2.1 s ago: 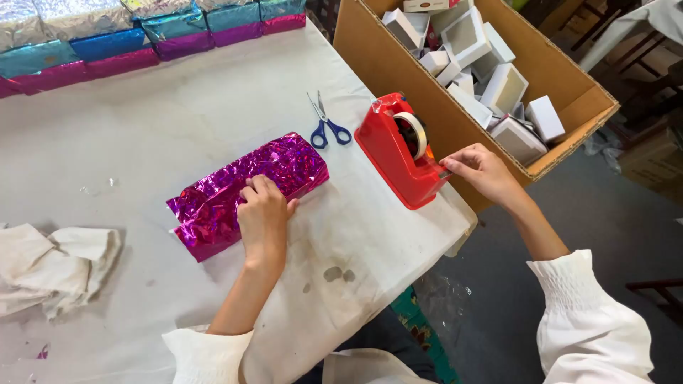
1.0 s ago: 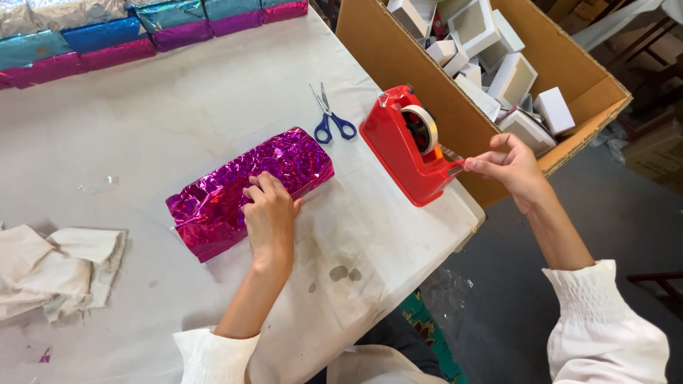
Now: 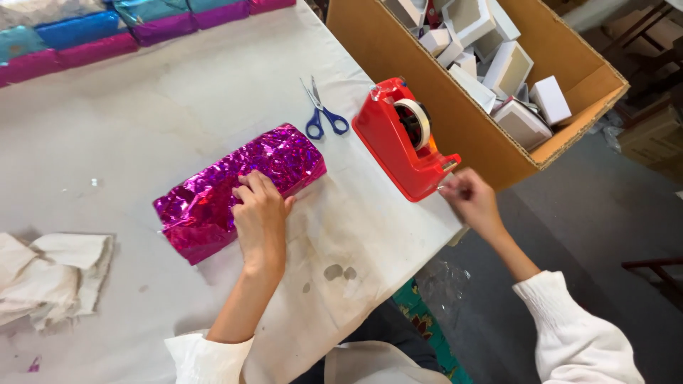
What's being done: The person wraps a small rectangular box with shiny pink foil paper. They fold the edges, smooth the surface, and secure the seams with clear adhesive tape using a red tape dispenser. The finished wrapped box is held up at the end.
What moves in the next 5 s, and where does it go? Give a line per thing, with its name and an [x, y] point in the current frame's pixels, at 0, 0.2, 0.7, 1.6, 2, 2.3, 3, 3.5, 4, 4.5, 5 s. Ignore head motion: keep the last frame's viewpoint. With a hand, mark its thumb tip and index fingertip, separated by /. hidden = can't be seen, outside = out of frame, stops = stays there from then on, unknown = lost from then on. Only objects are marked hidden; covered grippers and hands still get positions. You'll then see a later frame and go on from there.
piece of clear tape: [442, 188] [491, 180] [443, 209] [254, 169] [248, 172] [247, 173] [244, 165] [244, 161] [241, 161] hidden hidden
left hand: [293, 201]/[251, 172] [291, 200]/[249, 175] [292, 201]/[252, 179] [246, 191]/[222, 127] [246, 168]/[210, 112] [250, 173]/[226, 123] [234, 164]/[203, 143] [238, 163]/[207, 143] [237, 166]/[207, 142] [223, 194]/[183, 147] [213, 194]/[200, 170]
right hand: [449, 192]/[460, 186] [498, 185]/[513, 180] [450, 213]/[450, 173] [256, 172]/[258, 153] [252, 175]/[257, 157] [251, 174]/[257, 157] [253, 167]/[251, 159] [256, 161]/[257, 158] [252, 163]/[254, 160] stops

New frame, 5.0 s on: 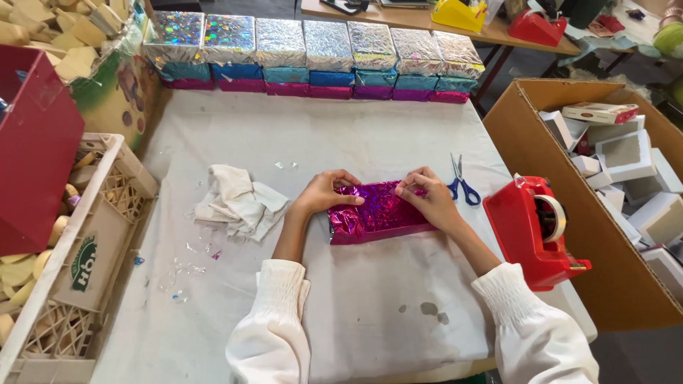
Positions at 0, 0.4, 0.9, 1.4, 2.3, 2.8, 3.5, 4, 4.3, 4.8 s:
box wrapped in pink foil: [386, 211] [388, 209] [389, 210] [391, 212] [390, 211] [390, 211] [391, 201] stops
left hand: [361, 204]/[357, 185] [361, 203]/[357, 184] [361, 204]/[359, 185] [360, 205]/[360, 186] [358, 205]/[358, 187] [356, 204]/[357, 187] [399, 243]/[408, 175] [350, 183]/[345, 144] [379, 258]/[373, 217] [378, 250]/[390, 228]
right hand: [398, 190]/[399, 188] [370, 194]/[372, 193] [370, 198]/[371, 197] [369, 199]/[373, 194] [386, 213]/[363, 198] [386, 213]/[368, 193] [412, 172]/[403, 171] [447, 160]/[431, 179] [423, 220]/[425, 209] [416, 248]/[414, 236]

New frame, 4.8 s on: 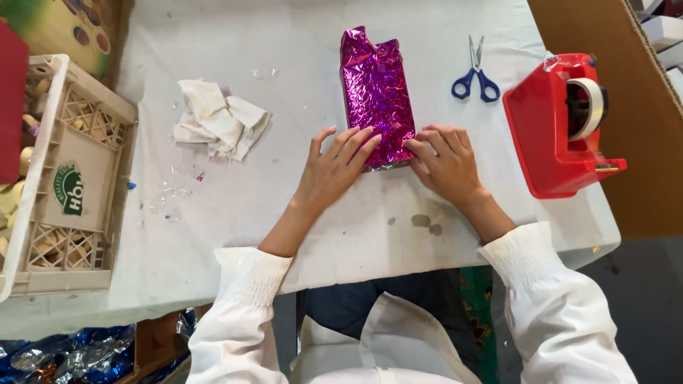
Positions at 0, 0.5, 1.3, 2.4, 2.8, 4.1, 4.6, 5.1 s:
box wrapped in pink foil: [378, 103] [377, 99] [379, 100] [383, 40] [377, 64] [379, 74] [374, 74] [372, 77]
left hand: [367, 159]/[376, 134] [385, 173]/[384, 167] [405, 160]/[403, 162] [334, 7]/outside [347, 75]/[330, 43] outside/[321, 9] [342, 70]/[341, 47] [351, 70]/[348, 55]
right hand: [412, 156]/[408, 141] [430, 149]/[430, 144] [436, 145]/[417, 138] [446, 26]/outside [427, 69]/[424, 44] [407, 84]/[401, 46] [414, 76]/[420, 49] [408, 76]/[405, 52]

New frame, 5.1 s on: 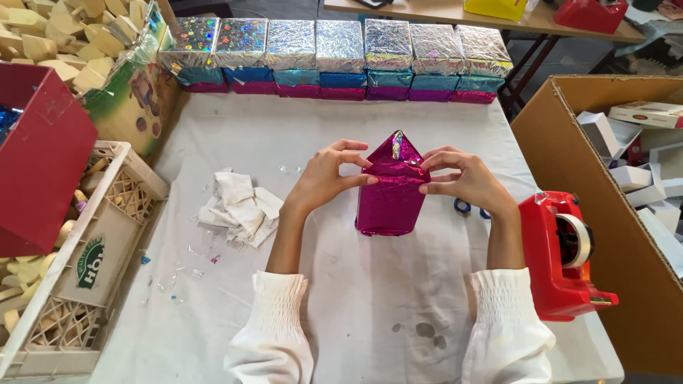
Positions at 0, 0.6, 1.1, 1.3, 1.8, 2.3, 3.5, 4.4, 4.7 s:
box wrapped in pink foil: [392, 189] [390, 189] [398, 188] [393, 189] [392, 190] [395, 191] [397, 203] [397, 193] [391, 186]
left hand: [374, 182]/[371, 169] [409, 176]/[392, 158] [412, 153]/[402, 153] [370, 154]/[354, 146] [378, 180]/[369, 174] [382, 173]/[377, 165] [383, 178]/[381, 169] [380, 179]/[368, 130] [381, 190]/[370, 147]
right hand: [422, 190]/[420, 170] [420, 186]/[417, 175] [419, 190]/[418, 176] [421, 191]/[420, 177] [420, 190]/[418, 176] [421, 183]/[420, 178] [422, 165]/[433, 142] [406, 200]/[408, 141] [401, 205]/[413, 135]

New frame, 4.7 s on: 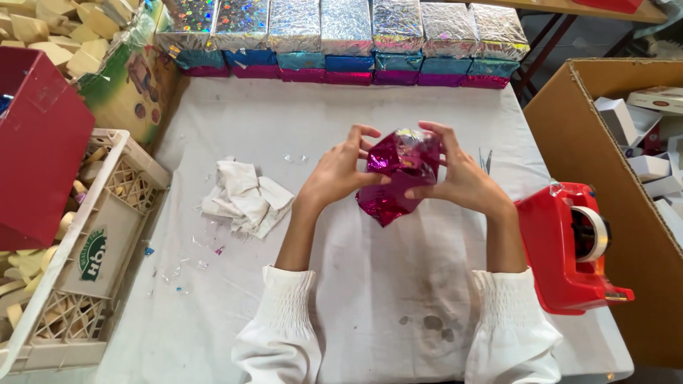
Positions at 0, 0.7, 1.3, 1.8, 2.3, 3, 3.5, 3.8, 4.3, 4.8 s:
left hand: [388, 181]/[377, 136] [390, 175]/[383, 152] [395, 145]/[366, 99] [395, 160]/[371, 110] [387, 154]/[385, 141] [382, 154]/[388, 137] [391, 169]/[395, 146] [388, 165]/[395, 142] [394, 169]/[394, 145] [387, 159]/[389, 149]
right hand: [408, 197]/[422, 123] [416, 174]/[433, 149] [420, 158]/[418, 147] [423, 155]/[439, 124] [420, 155]/[423, 133] [429, 153]/[425, 147] [430, 151]/[427, 135] [429, 153]/[422, 143] [421, 166]/[417, 140] [420, 156]/[417, 143]

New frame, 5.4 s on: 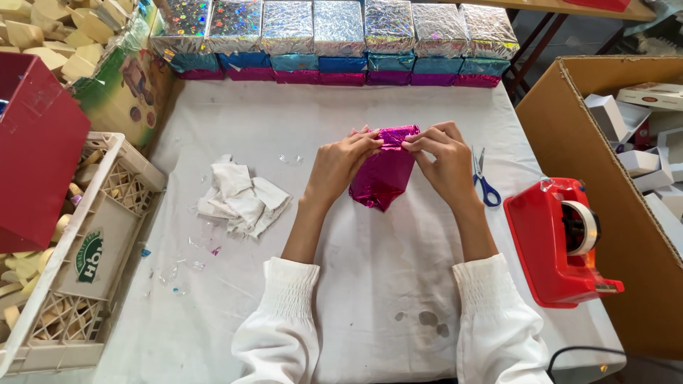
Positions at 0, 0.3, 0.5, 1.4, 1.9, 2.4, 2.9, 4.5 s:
right hand: [409, 149]/[406, 142] [408, 143]/[406, 140] [408, 144]/[407, 142] [403, 151]/[405, 142] [402, 153]/[402, 138] [468, 215]/[466, 192] [455, 304]/[451, 289] unknown

